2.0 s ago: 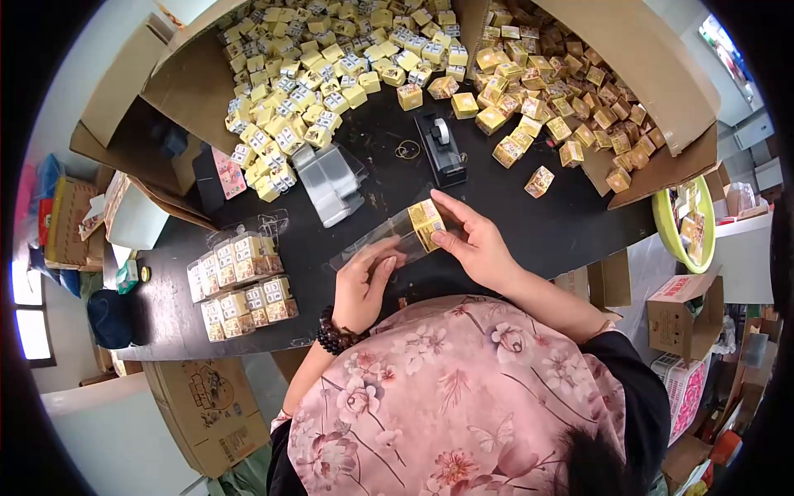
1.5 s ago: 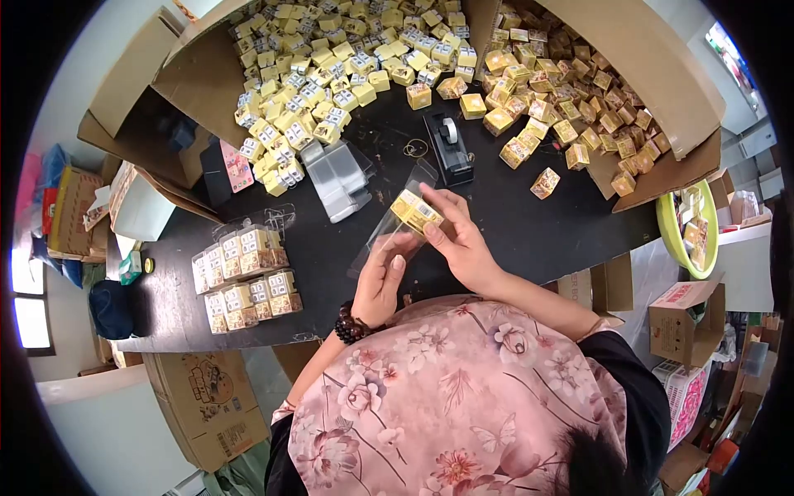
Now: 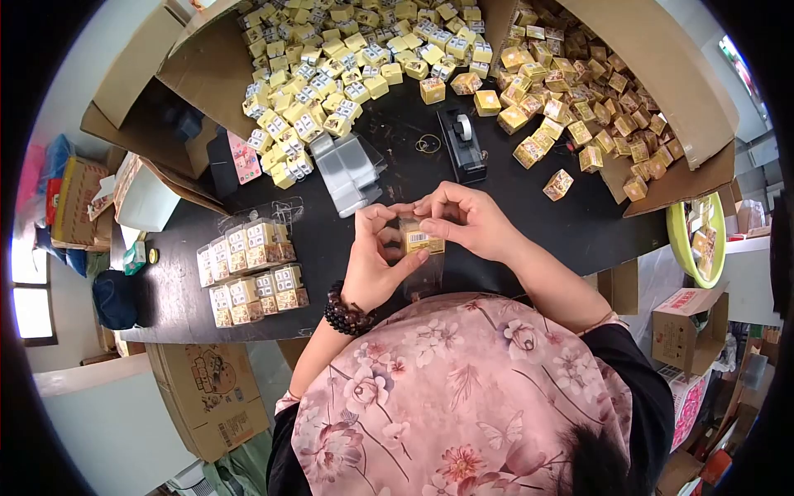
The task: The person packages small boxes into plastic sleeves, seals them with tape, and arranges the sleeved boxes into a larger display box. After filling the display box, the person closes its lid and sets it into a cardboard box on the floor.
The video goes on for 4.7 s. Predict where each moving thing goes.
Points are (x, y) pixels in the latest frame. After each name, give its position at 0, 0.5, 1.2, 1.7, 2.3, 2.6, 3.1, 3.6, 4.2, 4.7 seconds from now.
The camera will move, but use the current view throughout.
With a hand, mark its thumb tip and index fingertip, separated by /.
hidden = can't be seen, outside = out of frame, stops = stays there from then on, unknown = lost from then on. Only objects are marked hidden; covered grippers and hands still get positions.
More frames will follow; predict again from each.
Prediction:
clear plastic sleeve: (422, 254) (423, 255) (390, 225) (355, 218) (342, 214) (355, 213) (401, 232) (409, 237) (416, 251) (429, 270)
small orange printed box: (424, 241) (424, 240) (403, 214) (357, 216) (349, 226) (351, 227) (395, 256) (407, 262) (434, 278) (432, 294)
pale yellow number-block keychain: (337, 125) (337, 125) (337, 125) (337, 125) (356, 116) (393, 179) (404, 231) (416, 239) (418, 251) (428, 261)
left hand: (424, 253)/(395, 215) (424, 256)/(407, 214) (385, 243)/(390, 221) (376, 239)/(373, 226) (363, 236)/(337, 225) (371, 234)/(334, 208) (417, 256)/(386, 218) (425, 271)/(407, 216) (405, 259)/(421, 226) (422, 272)/(432, 233)
right hand: (427, 225)/(433, 219) (432, 226)/(419, 220) (419, 234)/(408, 207) (372, 127)/(363, 119) (351, 113)/(346, 106) (385, 164)/(388, 160) (418, 225)/(429, 222) (436, 231)/(436, 224) (437, 248)/(431, 223) (443, 249)/(449, 246)

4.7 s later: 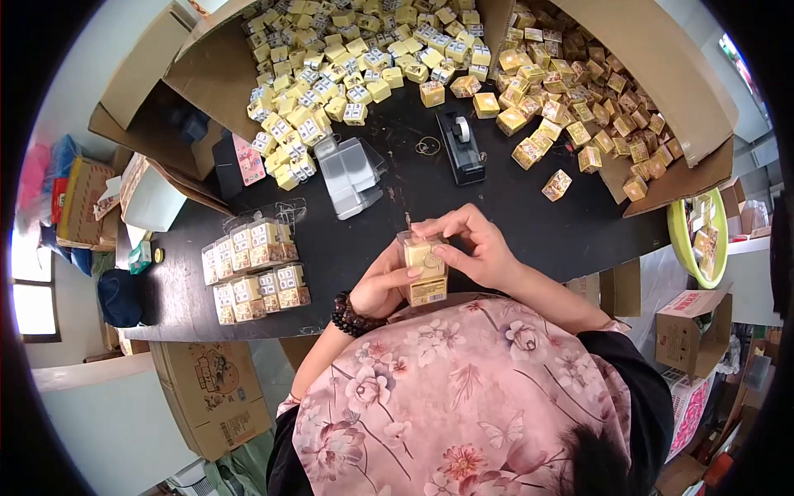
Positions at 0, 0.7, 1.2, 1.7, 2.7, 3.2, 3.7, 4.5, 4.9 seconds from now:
clear plastic sleeve: (426, 267) (437, 264) (452, 205) (446, 199) (450, 195) (427, 202) (268, 293) stops
small orange printed box: (428, 290) (434, 285) (447, 218) (443, 213) (448, 210) (436, 216) (361, 254) (269, 303) (269, 303)
pale yellow number-block keychain: (424, 258) (438, 257) (457, 197) (446, 193) (453, 186) (419, 192) (265, 285) stops
clear plastic sleeve: hidden hidden hidden hidden hidden hidden hidden (399, 199) (405, 242)
left hand: (418, 268)/(429, 232) (429, 238)/(445, 222) (457, 177)/(463, 164) (459, 199)/(453, 165) (449, 162)/(464, 163) (385, 179)/(429, 181) (274, 288)/(239, 272) (376, 217)/(352, 197) (408, 256)/(404, 245)
right hand: (438, 245)/(444, 242) (456, 249)/(436, 242) (485, 153)/(483, 155) (478, 191)/(474, 198) (475, 185)/(475, 191) (444, 222)/(452, 233) (407, 257)/(417, 256) (409, 209)/(404, 210) (430, 243)/(427, 240)

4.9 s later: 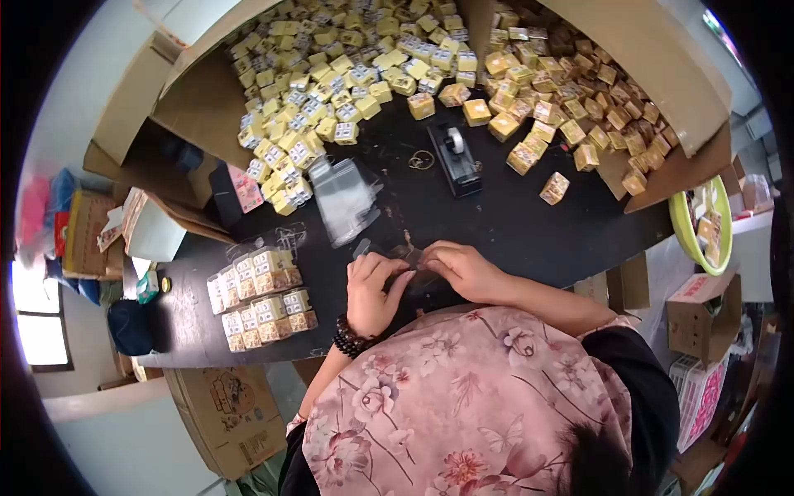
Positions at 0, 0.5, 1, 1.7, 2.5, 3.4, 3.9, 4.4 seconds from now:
clear plastic sleeve: (403, 263) (422, 267) (413, 233) (400, 241) (403, 224) (410, 270) (388, 273) (375, 317)
small orange printed box: (555, 188) (555, 188) (484, 237) (447, 218) (425, 214) (415, 253) (382, 253) (357, 334)
left hand: (407, 277)/(402, 267) (432, 295)/(426, 293) (441, 283)/(417, 225) (394, 262)/(397, 236) (405, 259)/(413, 242) (406, 263)/(383, 237) (372, 263)/(364, 245) (349, 345)/(364, 312)
right hand: (428, 262)/(425, 259) (448, 292)/(435, 265) (506, 224)/(483, 213) (447, 226)/(445, 197) (440, 223)/(449, 188) (412, 244)/(409, 239) (396, 240)/(374, 235) (357, 144)/(338, 130)

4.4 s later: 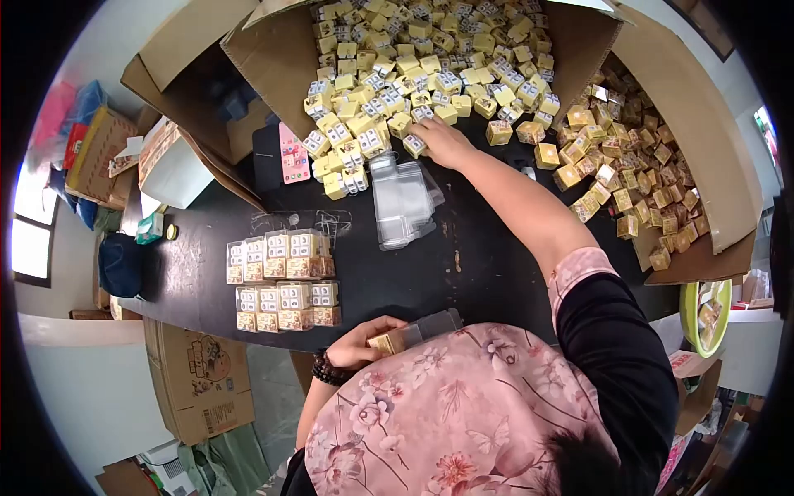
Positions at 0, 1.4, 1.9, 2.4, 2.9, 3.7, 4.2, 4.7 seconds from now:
clear plastic sleeve: (416, 332) (458, 270) (475, 279) (488, 306) (491, 300) (511, 252) (511, 253) (520, 256)
small orange printed box: (387, 343) (450, 298) (487, 317) (493, 332) (495, 321) (508, 266) (510, 266) hidden
pale yellow number-block keychain: (416, 144) (472, 280) (483, 287) (495, 302) (498, 295) (519, 245) (518, 246) (525, 253)
left hand: (383, 355)/(403, 324) (469, 308)/(450, 264) (485, 317)/(464, 262) (491, 318)/(477, 273) (495, 317)/(494, 265) (520, 259)/(525, 234) (516, 259)/(526, 235) (521, 273)/(538, 252)
right hand: (427, 149)/(413, 130) (504, 286)/(506, 278) (505, 298)/(504, 273) (511, 292)/(513, 290) (513, 280)/(508, 277) (538, 211)/(537, 211) (543, 244)/(539, 245) (540, 253)/(535, 261)

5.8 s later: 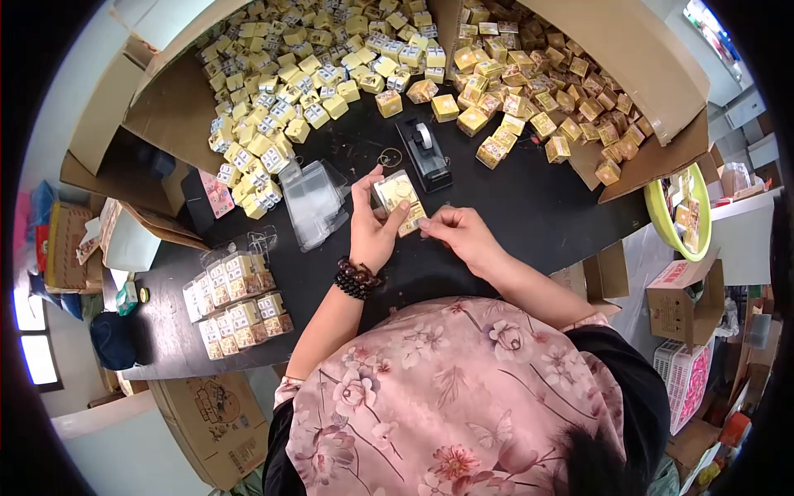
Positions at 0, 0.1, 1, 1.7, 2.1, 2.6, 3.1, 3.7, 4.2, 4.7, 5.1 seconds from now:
clear plastic sleeve: (248, 322) (248, 322) (248, 322) (248, 322) (248, 322) (248, 322) (248, 322) (263, 343) (396, 254) (414, 246) (395, 223)
small orange printed box: (252, 334) (252, 334) (252, 334) (252, 334) (252, 334) (252, 334) (252, 334) (271, 354) hidden hidden hidden
pale yellow number-block keychain: (244, 314) (244, 314) (244, 314) (244, 314) (244, 314) (244, 314) (244, 314) (256, 334) (395, 247) (413, 244) (394, 221)
clear plastic sleeve: (401, 202) (397, 207) (262, 311) (263, 319) (263, 319) (263, 319) (263, 319) (287, 332) (425, 232) (435, 225) (423, 207)
small orange printed box: (409, 218) (408, 223) hidden (267, 330) (267, 330) (267, 330) (267, 330) (296, 346) hidden hidden hidden
pale yellow number-block keychain: (396, 192) (391, 197) (257, 308) (256, 311) (256, 311) (256, 311) (256, 311) (279, 321) (424, 225) (434, 221) (423, 204)
white and yellow display box: (130, 239) (130, 239) (130, 239) (132, 251) (92, 325) (249, 230) (363, 199) (362, 193) stops
bunch of sleeved yellow boxes: (244, 325) (244, 325) (244, 325) (244, 325) (244, 325) (244, 325) (242, 323) (261, 349) (373, 244) (385, 235) (379, 232)
left hand: (406, 203)/(383, 179) (402, 209)/(376, 186) (271, 321)/(238, 308) (120, 281)/(128, 278) unknown
right hand: (421, 224)/(423, 235) (418, 228)/(423, 240) (286, 312)/(287, 305) (280, 281)/(275, 270) (115, 268)/(90, 197) outside (371, 99)/(380, 84) (268, 329)/(279, 316) (428, 247)/(423, 195) (446, 237)/(426, 203) (417, 274)/(407, 261)

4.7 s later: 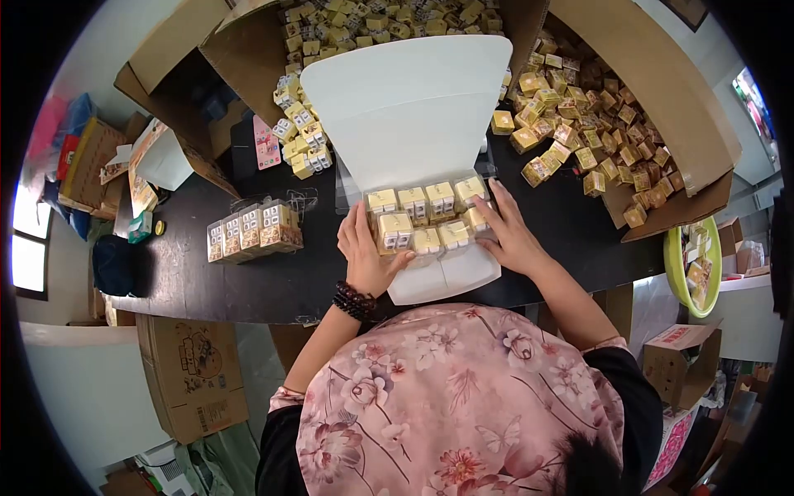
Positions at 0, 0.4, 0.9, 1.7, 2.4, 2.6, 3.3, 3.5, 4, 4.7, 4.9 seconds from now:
clear plastic sleeve: (453, 237) (435, 209) stops
pale yellow number-block keychain: (453, 234) (435, 206) stops
clear plastic sleeve: (476, 222) (464, 201) stops
pale yellow number-block keychain: (476, 218) (464, 199) stops
white and yellow display box: (416, 174) (413, 173) (404, 162) (398, 163) (398, 163) (398, 163) (398, 163) (398, 163) (409, 170) (391, 166) (382, 169)
bunch of sleeved yellow boxes: (429, 219) (425, 215) (425, 215) (413, 210) (393, 212) (387, 215) (382, 208) (382, 205) (372, 206) stops
left hand: (409, 252)/(360, 203) (423, 303)/(416, 291) (416, 298)/(416, 285) (392, 261)/(392, 241) (380, 263)/(375, 239) (374, 267)/(372, 247) (374, 260)/(371, 232) (377, 252)/(381, 233) (405, 308)/(398, 306) (416, 308)/(394, 304) (409, 309)/(397, 300)
right hand: (485, 235)/(476, 197) (449, 264)/(442, 250) (436, 276)/(439, 265) (439, 254)/(414, 229) (427, 248)/(403, 217) (429, 254)/(400, 222) (408, 251)/(383, 215) (411, 240)/(387, 214) (403, 257)/(384, 252) (457, 225)/(442, 216) (457, 231)/(442, 224)

